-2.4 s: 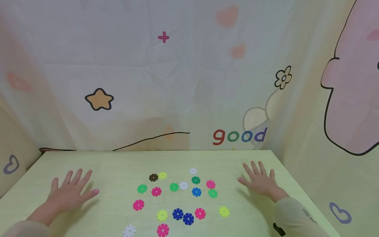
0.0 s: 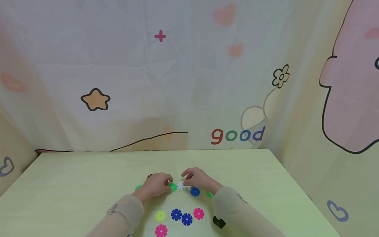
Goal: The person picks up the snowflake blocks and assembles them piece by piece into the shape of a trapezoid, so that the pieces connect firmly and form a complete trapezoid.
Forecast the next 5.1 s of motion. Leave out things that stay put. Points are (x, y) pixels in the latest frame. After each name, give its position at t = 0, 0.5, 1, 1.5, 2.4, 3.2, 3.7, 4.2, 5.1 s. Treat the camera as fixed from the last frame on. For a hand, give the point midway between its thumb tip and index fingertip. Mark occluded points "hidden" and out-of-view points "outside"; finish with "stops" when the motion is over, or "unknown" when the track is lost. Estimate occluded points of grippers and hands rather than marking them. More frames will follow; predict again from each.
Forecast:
white snowflake block: (181, 186) (181, 186) (181, 187) (182, 187) (184, 187) (192, 179) (189, 183) (183, 187) (178, 191)
left hand: (177, 181) (178, 183) (177, 183) (178, 183) (179, 182) (174, 182) (173, 184) (175, 187) (174, 189)
right hand: (185, 176) (185, 178) (185, 181) (186, 182) (186, 181) (195, 173) (191, 176) (187, 178) (183, 183)

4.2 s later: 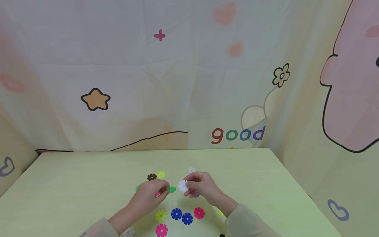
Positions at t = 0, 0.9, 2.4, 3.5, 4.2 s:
green snowflake block: (171, 190) (171, 192) (167, 203) (157, 204) (158, 205)
white snowflake block: (184, 186) (179, 191) (175, 201) (165, 203) (167, 204)
left hand: (175, 186) (174, 189) (178, 198) (171, 199) (172, 199)
right hand: (187, 177) (184, 183) (180, 193) (199, 206) (200, 200)

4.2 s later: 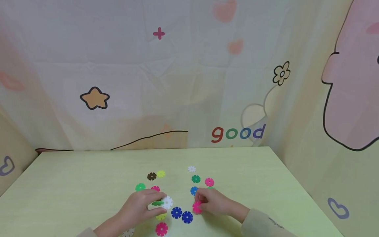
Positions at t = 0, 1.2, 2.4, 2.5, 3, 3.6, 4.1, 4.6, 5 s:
pink snowflake block: (197, 207) (179, 200) (180, 200) (180, 199) (178, 197) (174, 197) (171, 199) stops
left hand: (172, 198) (175, 196) (176, 196) (176, 196) (177, 194) (180, 195) (176, 197) stops
right hand: (199, 199) (182, 194) (183, 194) (183, 195) (182, 193) (182, 190) (206, 195) (221, 202) (223, 203)

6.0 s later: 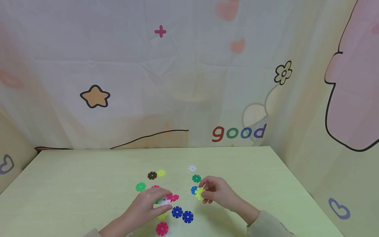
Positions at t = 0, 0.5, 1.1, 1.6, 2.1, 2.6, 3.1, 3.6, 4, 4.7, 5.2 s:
white snowflake block: (165, 203) (166, 203) (167, 203) (167, 203) (168, 203) (165, 204) (163, 205) (156, 205) stops
pink snowflake block: (174, 197) (175, 197) (176, 198) (174, 199) (175, 198) (173, 200) (171, 202) (165, 202) stops
yellow snowflake block: (200, 194) (189, 196) (185, 196) (184, 197) (183, 197) (181, 198) (179, 201) (174, 200) stops
right hand: (201, 186) (190, 188) (187, 188) (185, 189) (186, 188) (184, 189) (182, 190) (190, 196) (190, 208) (189, 211) (193, 208)

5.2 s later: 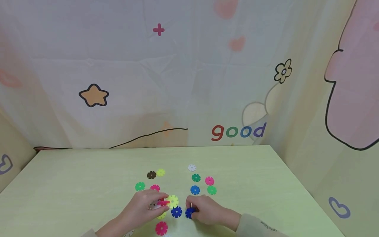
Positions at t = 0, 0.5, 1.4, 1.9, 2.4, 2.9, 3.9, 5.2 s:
pink snowflake block: (163, 203) (163, 203) (163, 203) (164, 204) (163, 204) (160, 204) (154, 204) (153, 205)
yellow snowflake block: (172, 201) (173, 201) (173, 202) (173, 203) (172, 204) (170, 203) (163, 202) (163, 203)
dark blue snowflake block: (191, 213) (188, 196) (182, 199) (182, 200) (181, 200) (178, 199) (171, 197) (171, 199)
right hand: (192, 207) (190, 191) (184, 195) (185, 196) (184, 196) (181, 194) (206, 180) (212, 187)

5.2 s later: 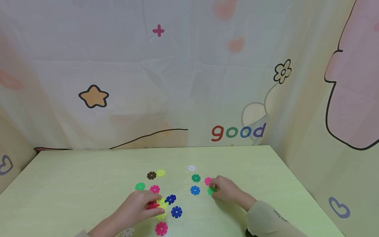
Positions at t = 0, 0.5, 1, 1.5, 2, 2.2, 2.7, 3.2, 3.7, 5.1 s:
green snowflake block: hidden hidden hidden hidden hidden (146, 218) (145, 220) (145, 222) (143, 227) (144, 229)
pink snowflake block: (153, 206) (153, 206) (152, 203) (155, 201) (157, 201) (157, 201) (156, 200) (156, 201) (155, 205) (159, 213)
dark blue snowflake block: (171, 199) (171, 198) (170, 196) (172, 193) (172, 192) (173, 192) (172, 192) stops
green snowflake block: (212, 191) (213, 192) (208, 190) (195, 190) (187, 193) (184, 194) (182, 193) (180, 193) stops
left hand: (169, 200) (169, 200) (170, 198) (171, 195) (172, 194) (173, 195) (172, 195) (173, 194) (176, 188) (176, 188)
right hand: (212, 188) (213, 189) (210, 185) (199, 186) (192, 188) (190, 189) (187, 189) (186, 189) (184, 190) (183, 191)

